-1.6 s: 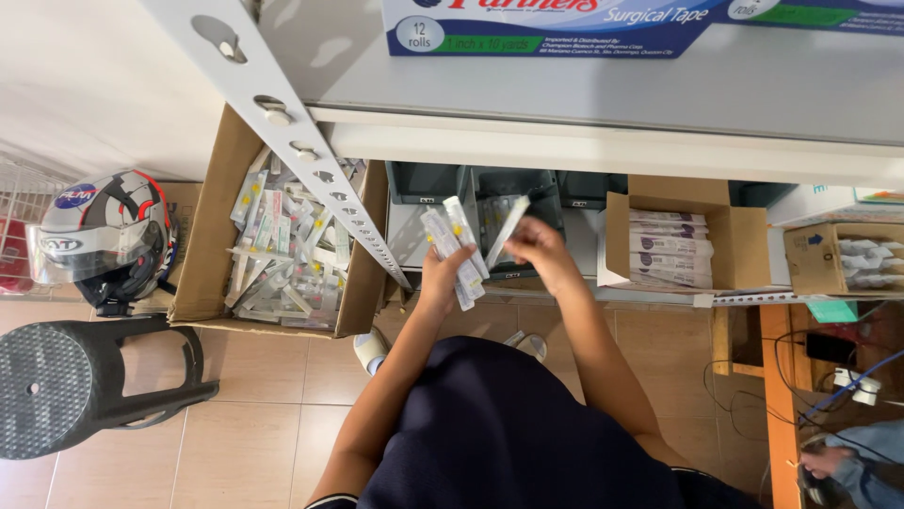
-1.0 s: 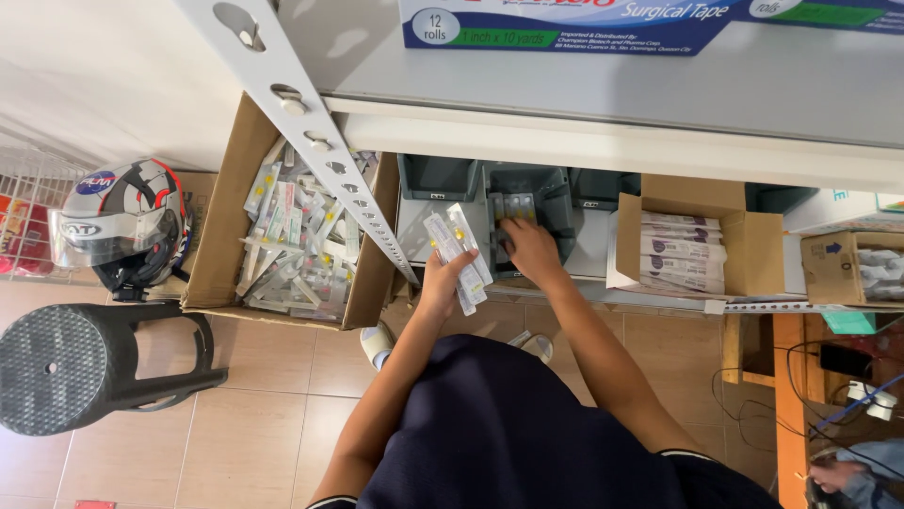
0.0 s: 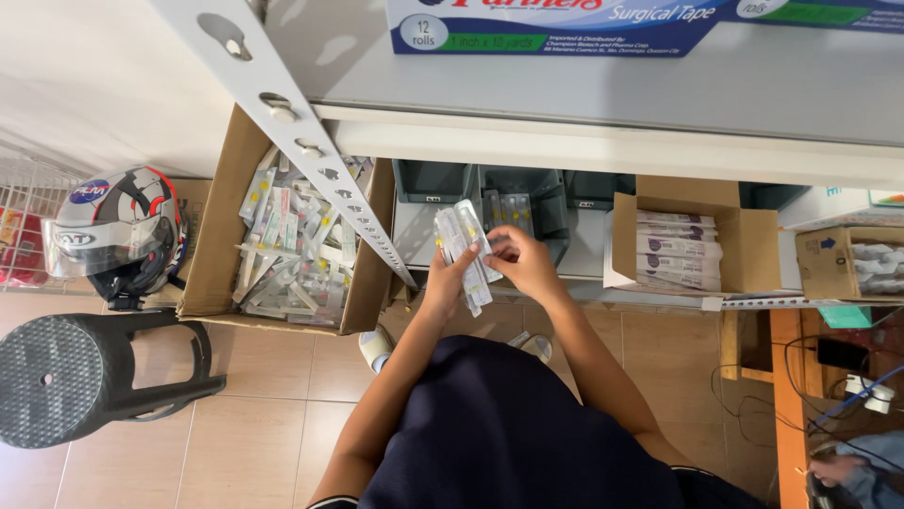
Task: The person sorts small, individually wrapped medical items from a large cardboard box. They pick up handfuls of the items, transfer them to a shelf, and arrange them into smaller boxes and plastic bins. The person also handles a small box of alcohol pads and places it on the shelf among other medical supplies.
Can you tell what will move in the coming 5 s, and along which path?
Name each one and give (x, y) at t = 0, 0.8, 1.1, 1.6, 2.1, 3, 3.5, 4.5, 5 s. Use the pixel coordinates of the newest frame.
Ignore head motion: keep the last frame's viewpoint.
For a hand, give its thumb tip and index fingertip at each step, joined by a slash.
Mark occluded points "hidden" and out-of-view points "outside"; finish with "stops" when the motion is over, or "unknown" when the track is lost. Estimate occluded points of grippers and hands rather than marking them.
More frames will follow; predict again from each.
bunch of wrapped yellow-capped cannulas: (463, 252) (466, 254) (463, 251) (465, 257) (469, 258) (471, 265) (476, 271) (470, 263) (473, 258)
wrapped yellow-capped cannula: hidden hidden (491, 251) (528, 200) (520, 209) hidden hidden hidden hidden
wrapped yellow-capped cannula: hidden hidden hidden hidden hidden (502, 227) (535, 207) (535, 217) (535, 217)
left hand: (473, 246)/(469, 239) (478, 248)/(478, 242) (474, 243)/(478, 240) (477, 249)/(476, 240) (478, 251)/(481, 243) (483, 258)/(487, 241) (482, 266)/(496, 249) (475, 257)/(485, 243) (486, 262)/(495, 256)
right hand: (485, 260)/(489, 239) (494, 238)/(494, 229) (492, 251)/(494, 235) (532, 222)/(519, 215) (517, 243)/(512, 224) (502, 237)/(505, 231) (537, 213)/(539, 203) (481, 264)/(477, 249) (500, 274)/(489, 266)

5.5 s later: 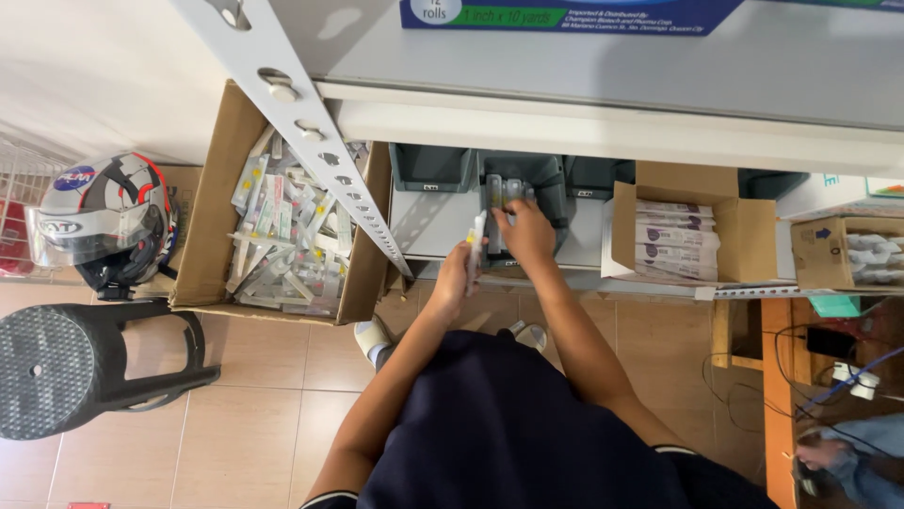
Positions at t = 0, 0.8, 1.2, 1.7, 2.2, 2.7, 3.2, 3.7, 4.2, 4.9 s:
bunch of wrapped yellow-capped cannulas: (475, 247) (505, 235) hidden hidden hidden hidden hidden hidden hidden hidden
wrapped yellow-capped cannula: hidden hidden hidden (472, 323) (472, 323) (502, 313) (489, 309) (467, 302) (439, 250) hidden
left hand: (466, 246)/(488, 244) (492, 258)/(492, 249) (486, 275)/(489, 263) (477, 374)/(477, 369) (471, 413)/(451, 393) (466, 379)/(452, 356) (465, 385)/(451, 365) (415, 495)/(415, 496) (394, 476)/(393, 473) (288, 480)/(293, 480)
right hand: (498, 211)/(509, 211) (503, 258)/(512, 252) (513, 234)/(522, 227) (473, 340)/(476, 338) (483, 350)/(487, 344) (498, 321)/(514, 310) (487, 330)/(496, 308) (472, 297)/(486, 262) (454, 266)/(465, 230) (329, 334)/(334, 315)

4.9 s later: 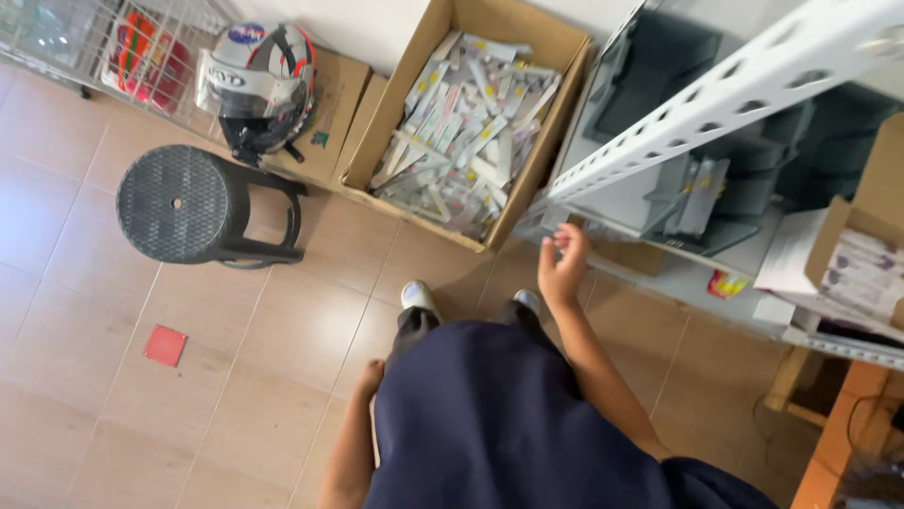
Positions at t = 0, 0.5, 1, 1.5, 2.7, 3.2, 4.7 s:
few wrapped cannulas: hidden hidden (449, 165) (439, 196) (442, 185) (434, 184) (421, 193)
left hand: (388, 357)/(387, 359) (320, 297)/(320, 291) (330, 208)/(338, 206) (377, 193)/(367, 156) (375, 179)/(386, 167) (373, 206)/(389, 180) (389, 179)/(398, 178)
right hand: (550, 241)/(566, 227) (432, 195)/(433, 176) (412, 203)/(441, 186) (433, 197)/(433, 207) (426, 203)/(451, 198) (423, 209)/(436, 202) (418, 184)/(407, 186)

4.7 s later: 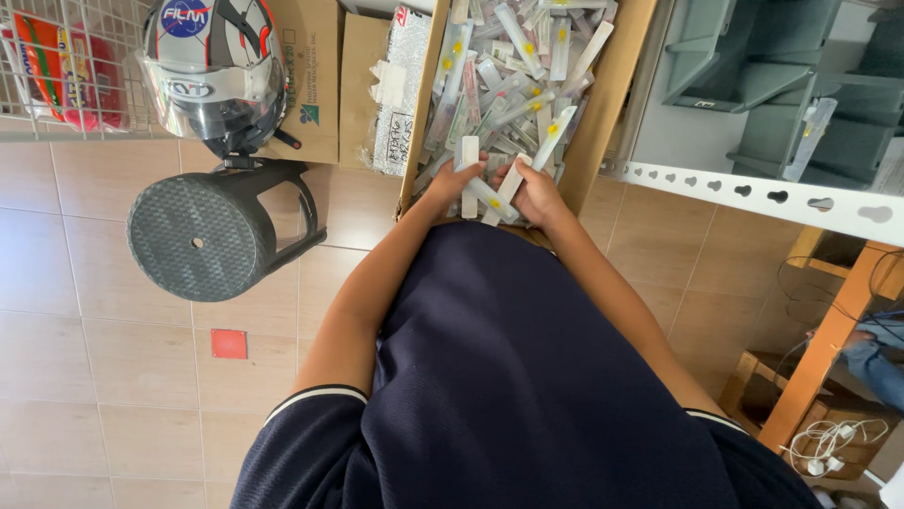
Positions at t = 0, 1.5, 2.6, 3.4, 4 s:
large bunch of wrapped cannulas: (470, 178) (494, 174) (462, 179) (442, 177) (442, 172)
left hand: (482, 165)/(485, 158) (506, 190)/(498, 172) (482, 173)/(470, 169) (459, 168)/(451, 162) (455, 161)/(451, 155)
right hand: (518, 160)/(506, 166) (482, 210)/(481, 210) (504, 137)/(512, 120) (529, 133)/(553, 112) (519, 146)/(526, 119)

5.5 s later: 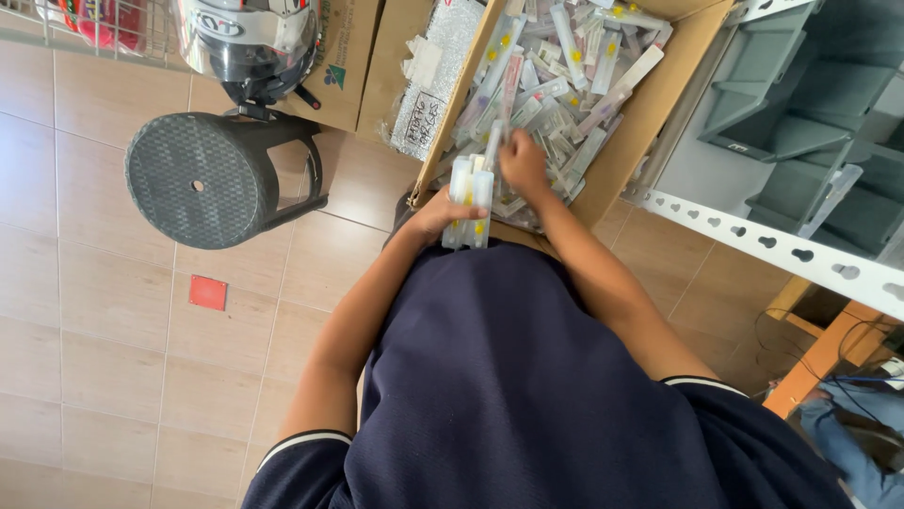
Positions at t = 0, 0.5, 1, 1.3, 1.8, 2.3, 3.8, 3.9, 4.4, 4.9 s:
large bunch of wrapped cannulas: (469, 201) (454, 197) (452, 195) (449, 197) (446, 195) (444, 192) (425, 198) (425, 199) (421, 200) (419, 205)
wrapped yellow-capped cannula: (494, 144) (462, 134) (458, 131) (453, 131) (448, 130) (443, 130) hidden hidden hidden hidden
few wrapped cannulas: hidden (555, 56) (603, 46) (605, 50) (612, 46) (641, 40) hidden hidden hidden hidden
handful of wrapped cannulas: hidden hidden hidden hidden hidden hidden (493, 112) (491, 117) (514, 98) (514, 41)
left hand: (483, 214)/(488, 192) (469, 201)/(474, 174) (467, 200)/(473, 173) (465, 198)/(470, 173) (462, 198)/(465, 172) (462, 200)/(463, 181) (444, 207)/(438, 182) (444, 205)/(438, 182) (440, 208)/(435, 177) (436, 211)/(433, 180)
right hand: (501, 146)/(512, 148) (549, 74)/(567, 43) (604, 62)/(622, 48) (586, 71)/(618, 51) (596, 67)/(615, 53) (622, 62)/(646, 57) (470, 127)/(483, 125) (467, 136)/(485, 137) (492, 104)/(499, 107) (488, 54)/(515, 45)

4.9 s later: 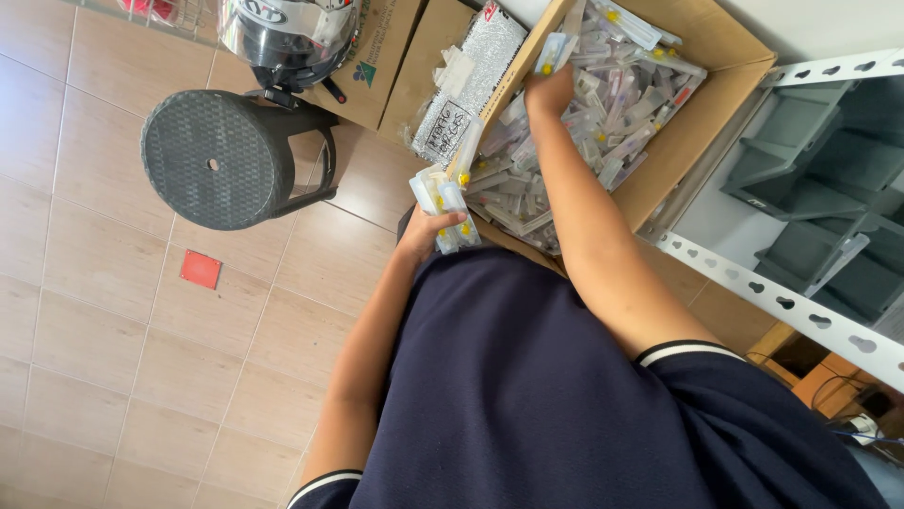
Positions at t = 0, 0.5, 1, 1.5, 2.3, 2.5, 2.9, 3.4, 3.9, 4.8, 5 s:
large bunch of wrapped cannulas: (445, 209) (448, 217) (484, 229) (515, 249) (542, 228) (538, 233) (542, 242) (551, 249) (526, 236) (453, 265) (457, 263)
handful of wrapped cannulas: (554, 58) (567, 125) (576, 191) (593, 221) hidden hidden hidden hidden hidden hidden hidden
left hand: (463, 217)/(461, 186) (465, 226)/(465, 194) (497, 248)/(502, 217) (526, 267)/(534, 239) (539, 234)/(544, 217) (536, 235)/(546, 218) (541, 248)/(549, 218) (546, 255)/(555, 233) (527, 248)/(544, 217) (443, 275)/(447, 216) (450, 274)/(457, 215)
right hand: (526, 67)/(553, 62) (570, 104)/(567, 97) (576, 199)/(564, 179) (610, 214)/(595, 196) (545, 242)/(582, 213) (538, 247)/(587, 216) (577, 251)/(575, 226) (582, 252)/(582, 248) (608, 199)/(584, 207) (570, 172)/(565, 161) (569, 194)/(562, 169)

